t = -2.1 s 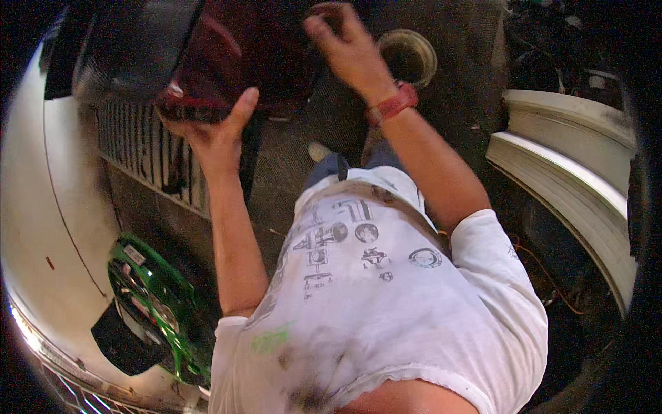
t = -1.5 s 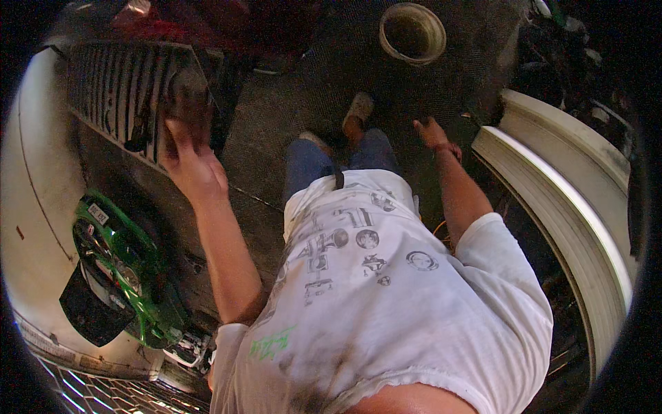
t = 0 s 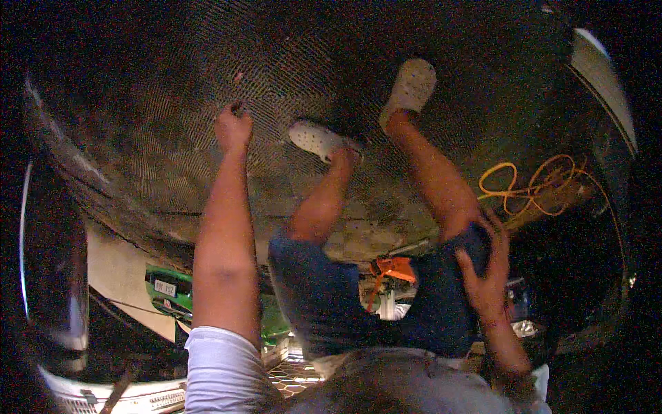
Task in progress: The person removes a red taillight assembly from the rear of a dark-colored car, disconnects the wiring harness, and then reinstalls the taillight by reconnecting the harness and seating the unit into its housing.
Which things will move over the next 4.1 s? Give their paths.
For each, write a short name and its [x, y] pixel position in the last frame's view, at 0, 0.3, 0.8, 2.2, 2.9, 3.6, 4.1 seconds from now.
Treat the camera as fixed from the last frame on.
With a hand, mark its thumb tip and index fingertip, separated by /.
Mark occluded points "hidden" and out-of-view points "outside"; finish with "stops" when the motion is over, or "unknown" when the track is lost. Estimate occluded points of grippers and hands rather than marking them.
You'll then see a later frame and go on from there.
left hand: [247, 109]/[235, 104] [233, 89]/[221, 83] [245, 85]/[231, 85] unknown
right hand: [461, 253]/[482, 222] [458, 263]/[476, 227] [453, 259]/[469, 226] unknown

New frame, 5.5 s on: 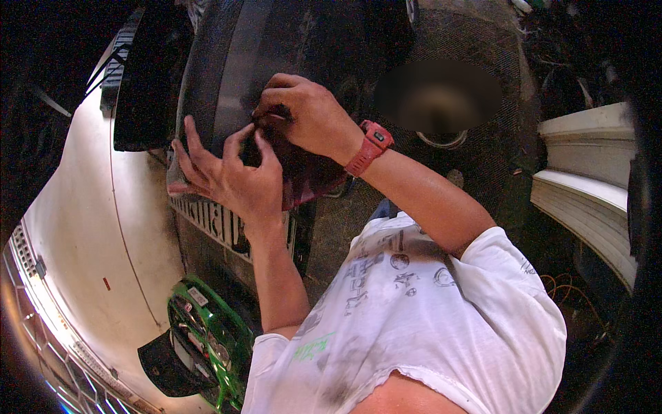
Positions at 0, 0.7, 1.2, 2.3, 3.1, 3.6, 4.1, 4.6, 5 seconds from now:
red taillight assembly: [302, 168] [302, 168] [302, 168] [302, 168] [302, 168] [302, 168] [302, 168] [220, 187] [147, 79]
small red lens fragment: [255, 120] [249, 116] [250, 119] [247, 127] [189, 268] hidden hidden hidden hidden
left hand: [253, 134]/[249, 134] [249, 128]/[243, 131] [248, 134]/[243, 134] [244, 137]/[236, 144] [191, 268]/[190, 268] [266, 231]/[267, 233] [264, 225]/[255, 224] [295, 205]/[243, 188] [261, 161]/[202, 166]
right hand: [268, 119]/[263, 113] [264, 103]/[255, 94] [265, 113]/[255, 100] [295, 118]/[292, 111] [400, 135]/[399, 132] [510, 214]/[517, 209] [418, 221]/[428, 213] [340, 136]/[348, 125] [344, 96]/[340, 101]

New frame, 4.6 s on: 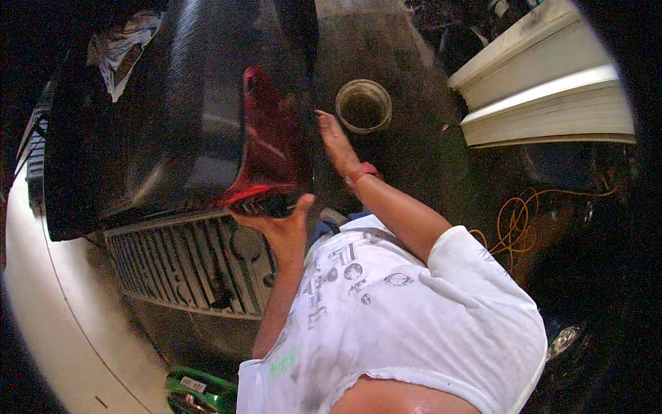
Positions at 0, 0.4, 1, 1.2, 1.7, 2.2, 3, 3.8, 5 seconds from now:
red taillight assembly: [265, 153] [254, 52] [259, 31] [279, 50] [276, 93] [258, 104] [239, 123] [225, 136] [227, 152]
left hand: [305, 195]/[231, 203] [267, 147]/[188, 174] [273, 139]/[219, 152] [293, 153]/[239, 157] [302, 168]/[232, 188] [284, 172]/[206, 202] [270, 188]/[197, 205] [262, 189]/[200, 205] [259, 196]/[184, 231]
right hand: [320, 120]/[318, 114] [311, 86]/[301, 96] [314, 55]/[317, 66] [355, 27]/[356, 37] outside [357, 39]/[356, 46] [339, 63]/[340, 70] [344, 69]/[343, 71] [315, 93]/[291, 75]

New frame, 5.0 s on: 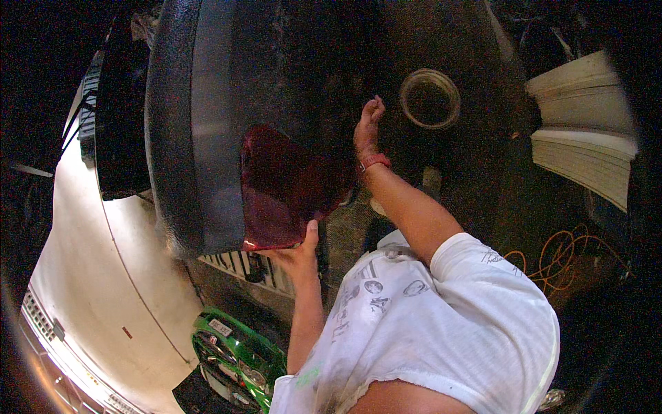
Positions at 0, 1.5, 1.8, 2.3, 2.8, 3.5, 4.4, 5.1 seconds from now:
red taillight assembly: [287, 190] [301, 181] [301, 181] [301, 181] [301, 181] [305, 178] [370, 224] [332, 226]
left hand: [309, 222]/[250, 234] [247, 253]/[244, 231] [243, 254]/[238, 236] [241, 255]/[235, 239] [240, 260]/[231, 236] [279, 230]/[255, 207] [408, 239]/[368, 218] [323, 263]/[320, 229]
right hand: [377, 119]/[356, 99] [360, 128]/[349, 85] [362, 107]/[358, 70] [346, 87]/[343, 62] [326, 123]/[323, 97] [315, 161]/[326, 115] [396, 219]/[392, 165] [374, 251]/[332, 210]

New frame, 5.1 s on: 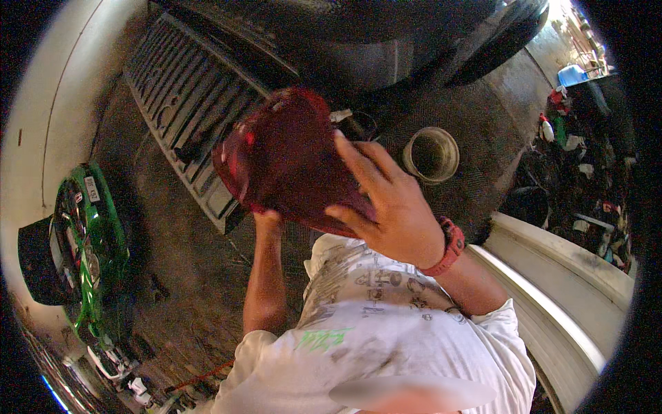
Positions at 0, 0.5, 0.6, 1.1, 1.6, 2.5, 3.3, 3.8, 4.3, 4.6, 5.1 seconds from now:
red taillight assembly: [295, 160] [241, 157] [231, 150] [244, 131] [282, 126] [302, 140] [304, 153] [298, 154] [291, 154] [297, 153] [296, 154]
small red lens fragment: hidden hidden hidden hidden hidden hidden [209, 93] [232, 89] [245, 93] [254, 90] [249, 90]
left hand: [254, 189]/[271, 157] [205, 125]/[237, 105] [202, 118]/[235, 104] [213, 107]/[238, 109] [243, 104]/[262, 97] [245, 138]/[249, 132] [201, 102]/[205, 94] [224, 99]/[227, 95] [237, 98]/[243, 92] [245, 94]/[250, 91] [241, 94]/[245, 88]
right hand: [338, 211]/[343, 137] [242, 179]/[242, 117] [240, 184]/[241, 126] [225, 182]/[253, 148] [277, 153]/[296, 133] [308, 152]/[327, 142] [315, 177]/[331, 170] [306, 178]/[323, 167] [304, 181]/[320, 172] [312, 179]/[329, 173] [309, 179]/[327, 170]

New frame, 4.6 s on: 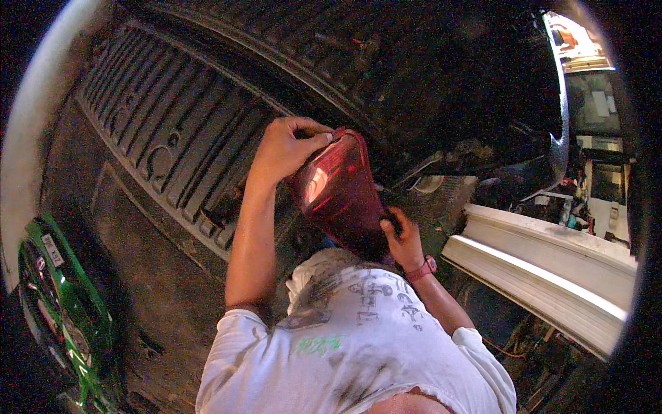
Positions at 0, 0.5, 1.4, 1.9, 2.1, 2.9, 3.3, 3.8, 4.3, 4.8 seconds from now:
left hand: [328, 139]/[325, 134] [327, 140]/[324, 131] [323, 139]/[323, 132] [332, 139]/[332, 132] [336, 140]/[332, 134] [330, 143]/[340, 133] [335, 141]/[345, 135] [338, 144]/[345, 136] [337, 157]/[343, 131] [340, 156]/[336, 136]

